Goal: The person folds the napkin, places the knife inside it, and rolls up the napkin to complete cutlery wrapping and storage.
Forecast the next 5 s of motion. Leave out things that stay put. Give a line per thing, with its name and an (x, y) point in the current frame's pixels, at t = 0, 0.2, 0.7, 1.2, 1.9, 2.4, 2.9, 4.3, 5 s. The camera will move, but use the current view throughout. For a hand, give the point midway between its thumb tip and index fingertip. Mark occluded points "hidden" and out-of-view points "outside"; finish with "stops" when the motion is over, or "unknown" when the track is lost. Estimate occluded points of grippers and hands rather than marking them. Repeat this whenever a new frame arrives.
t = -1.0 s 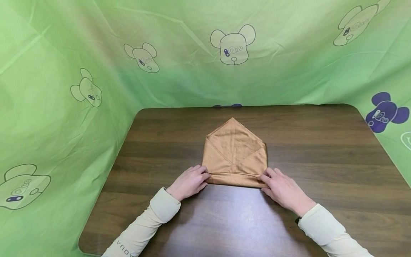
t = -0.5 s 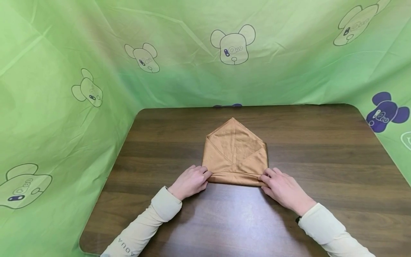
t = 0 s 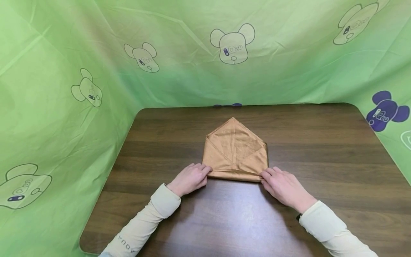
left hand: (212, 175) (212, 173) (211, 171) (210, 172) (208, 174) (209, 178) (207, 175) (205, 169) (206, 165)
right hand: (267, 181) (267, 180) (268, 179) (267, 176) (268, 174) (266, 179) (268, 177) (269, 172) (269, 170)

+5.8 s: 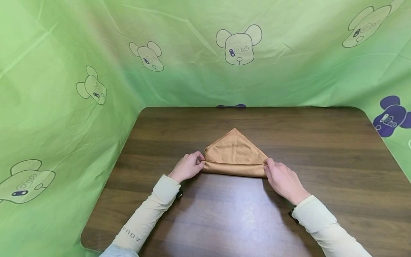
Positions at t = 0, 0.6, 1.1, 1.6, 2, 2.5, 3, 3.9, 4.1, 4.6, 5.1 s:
left hand: (208, 163) (208, 163) (207, 163) (207, 163) (208, 163) (213, 172) (214, 174) (212, 169) stops
right hand: (271, 167) (271, 166) (272, 166) (272, 166) (271, 168) (269, 171) (267, 175) (269, 173) stops

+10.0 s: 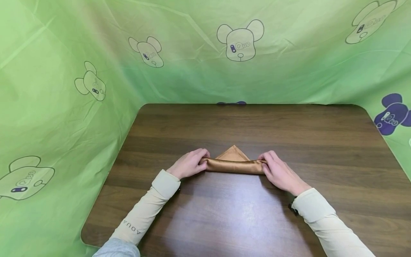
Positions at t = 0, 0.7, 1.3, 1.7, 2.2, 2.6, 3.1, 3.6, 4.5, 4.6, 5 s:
left hand: (211, 161) (212, 162) (213, 167) (214, 169) (215, 169) (213, 167) (212, 163) (211, 162) (211, 157) stops
right hand: (267, 163) (267, 163) (266, 166) (263, 172) (264, 170) (265, 169) (264, 167) (264, 165) (265, 161) (266, 160) (268, 159)

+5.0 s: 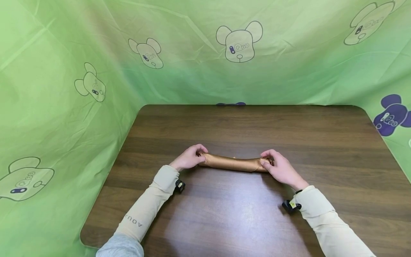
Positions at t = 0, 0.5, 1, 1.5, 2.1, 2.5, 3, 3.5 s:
left hand: (209, 157) (211, 161) (212, 167) (213, 168) (212, 161) (213, 158) (215, 156) (216, 156)
right hand: (267, 160) (267, 163) (264, 168) (263, 169) (263, 165) (265, 161) stops

